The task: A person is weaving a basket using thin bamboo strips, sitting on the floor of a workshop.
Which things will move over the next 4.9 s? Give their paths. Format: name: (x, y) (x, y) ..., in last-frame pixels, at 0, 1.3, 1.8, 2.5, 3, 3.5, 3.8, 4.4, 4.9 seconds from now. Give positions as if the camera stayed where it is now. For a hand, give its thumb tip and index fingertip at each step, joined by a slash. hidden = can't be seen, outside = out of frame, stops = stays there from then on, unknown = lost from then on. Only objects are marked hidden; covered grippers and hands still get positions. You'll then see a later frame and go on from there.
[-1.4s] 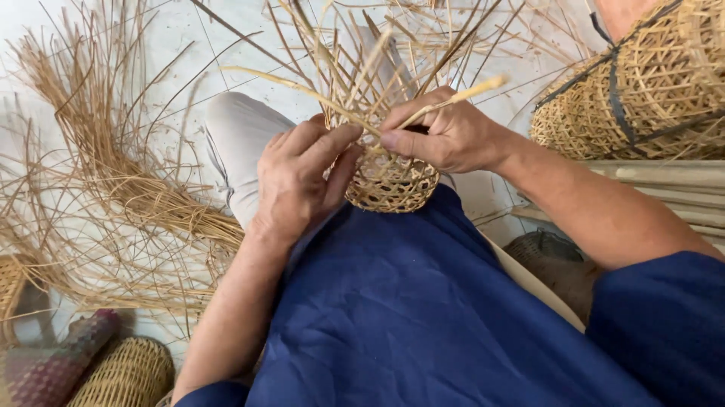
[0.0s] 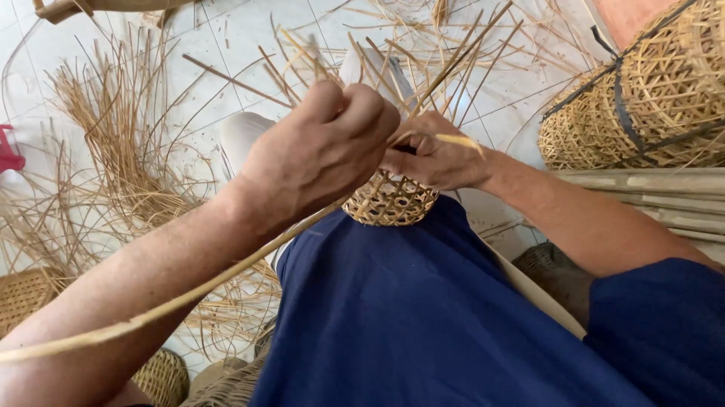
small unfinished bamboo basket: (391, 190) (385, 185) (389, 188) (389, 186) (390, 178) (394, 180) (394, 178) (381, 155) (397, 147)
left hand: (371, 141)/(363, 123) (376, 176)/(367, 126) (379, 179)/(353, 151) (372, 166)/(368, 168) (373, 153)/(367, 153) (397, 135)/(368, 160) (395, 138)/(374, 161) (399, 189)/(383, 186) (418, 213)/(400, 209)
right hand: (373, 158)/(411, 167) (383, 166)/(382, 175) (381, 172)/(382, 181) (397, 173)/(393, 179) (401, 160)/(389, 157) (404, 151)/(394, 149) (417, 155)/(406, 162) (463, 171)/(432, 155) (467, 148)/(447, 125)

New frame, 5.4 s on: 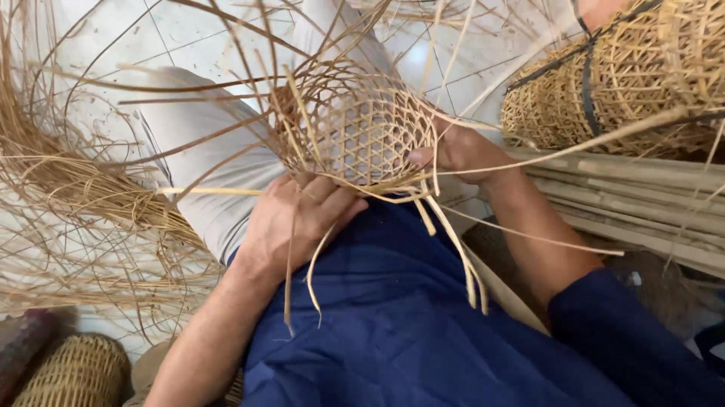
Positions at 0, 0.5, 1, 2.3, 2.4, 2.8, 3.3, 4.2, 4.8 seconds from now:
small unfinished bamboo basket: (357, 127) (358, 129) (350, 121) (360, 108) (366, 117) (371, 119) (370, 112) (346, 113) (364, 139)
left hand: (364, 202)/(354, 194) (368, 219)/(358, 212) (365, 215)/(354, 204) (344, 207)/(348, 178) (344, 206)/(348, 188) (346, 201)/(348, 184) (343, 164)/(345, 151) (295, 73)/(313, 89) (361, 81)/(343, 117)
right hand: (414, 157)/(397, 119) (407, 176)/(383, 102) (419, 120)/(382, 54) (436, 119)/(414, 53) (436, 122)/(411, 69) (442, 123)/(413, 85) (455, 91)/(405, 75) (407, 117)/(383, 86) (405, 118)/(378, 93)

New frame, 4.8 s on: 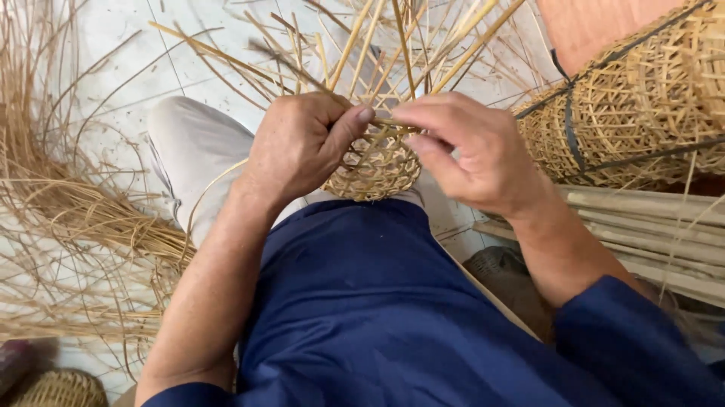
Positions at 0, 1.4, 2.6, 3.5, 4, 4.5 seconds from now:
left hand: (370, 104)/(352, 137) (375, 112)/(369, 123) (356, 124)/(361, 111) (371, 154)/(370, 123) (380, 148)/(380, 132) (384, 152)/(378, 134)
right hand: (408, 137)/(385, 114) (395, 123)/(391, 131) (378, 126)/(368, 120) (390, 122)/(396, 129) (387, 141)/(388, 116) (400, 140)/(391, 130)

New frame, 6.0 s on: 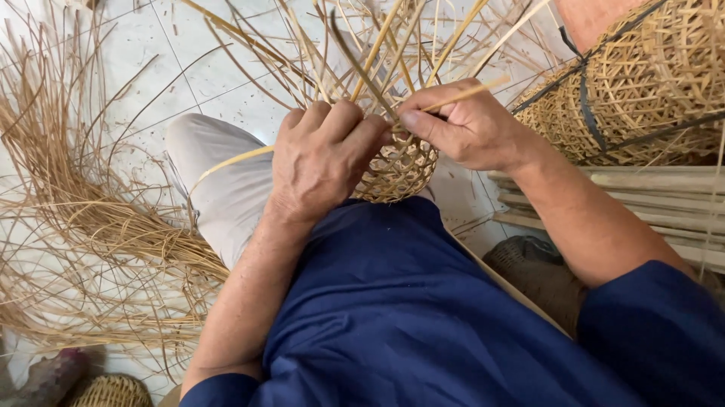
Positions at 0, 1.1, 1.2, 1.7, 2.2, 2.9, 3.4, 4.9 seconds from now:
small unfinished bamboo basket: (391, 161) (374, 183) (368, 187) (297, 167) (307, 166) (265, 35) (300, 1) outside
left hand: (388, 131)/(377, 128) (374, 140)/(364, 133) (373, 151)/(361, 148) (244, 198)/(262, 195) (237, 154)/(266, 132) (214, 93)/(249, 75) (354, 168)/(355, 168) (323, 185)/(298, 174)
right hand: (405, 115)/(396, 135) (378, 147)/(379, 145) (379, 156)/(384, 155) (370, 216)/(366, 217) (369, 202)/(360, 203) (349, 2)/outside outside outside

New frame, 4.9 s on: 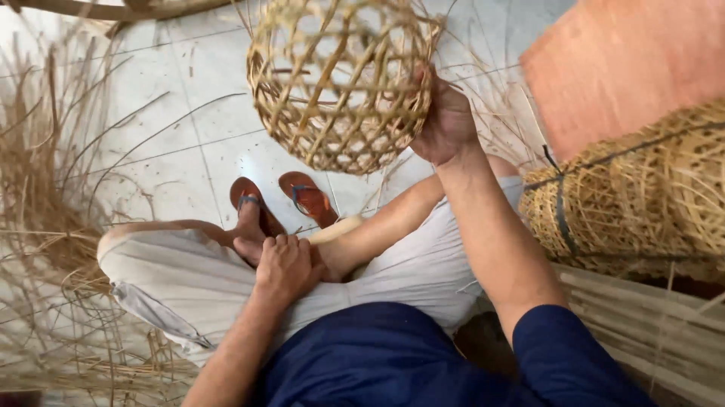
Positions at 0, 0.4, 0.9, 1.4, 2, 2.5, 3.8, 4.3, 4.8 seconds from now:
small unfinished bamboo basket: (340, 85) (313, 145) (367, 295) (376, 312) (372, 298) (374, 300) (365, 295) (369, 299) (368, 304)
left hand: (323, 265)/(301, 251) (324, 270)/(304, 255) (371, 311)/(368, 273) (375, 305)/(359, 277) (373, 289)/(355, 263) (366, 276)/(361, 273) (332, 324)/(351, 305) (343, 277)/(343, 269) (327, 290)/(320, 286)
right hand: (427, 73)/(420, 73) (392, 134)/(397, 138) (374, 277)/(381, 271) (375, 297)/(382, 289) (389, 268)/(401, 281) (392, 266)/(387, 276) (374, 270)/(373, 270) (371, 273)/(371, 271) (368, 274)/(363, 275)

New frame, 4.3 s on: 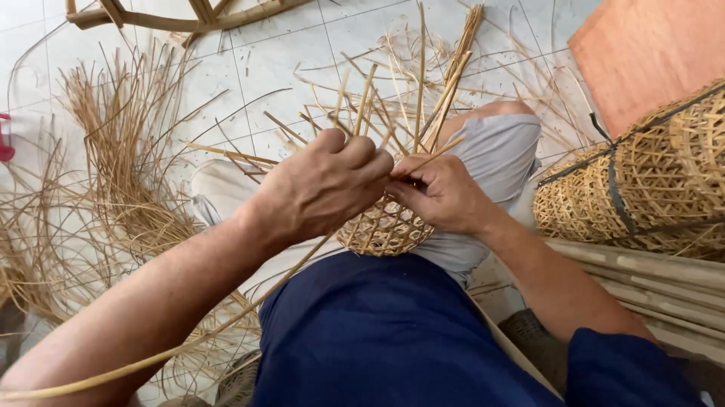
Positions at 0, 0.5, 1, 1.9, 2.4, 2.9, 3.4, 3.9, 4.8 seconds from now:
small unfinished bamboo basket: (383, 215) (381, 218) (371, 226) (374, 220) (369, 219) (388, 209) (370, 227) (369, 232) (375, 232)
left hand: (357, 188)/(357, 182) (340, 198)/(334, 198) (353, 198)/(362, 194) (324, 216)/(310, 207) (319, 285)/(324, 272) (370, 232)/(384, 206) (352, 202)/(355, 190) (361, 212)/(365, 210) (367, 211)/(378, 204)
right hand: (386, 189)/(385, 188) (382, 187)/(377, 189) (379, 201)/(376, 196) (384, 198)/(390, 205) (387, 196)/(393, 199) (398, 180)/(402, 184) (384, 190)/(391, 199) stops

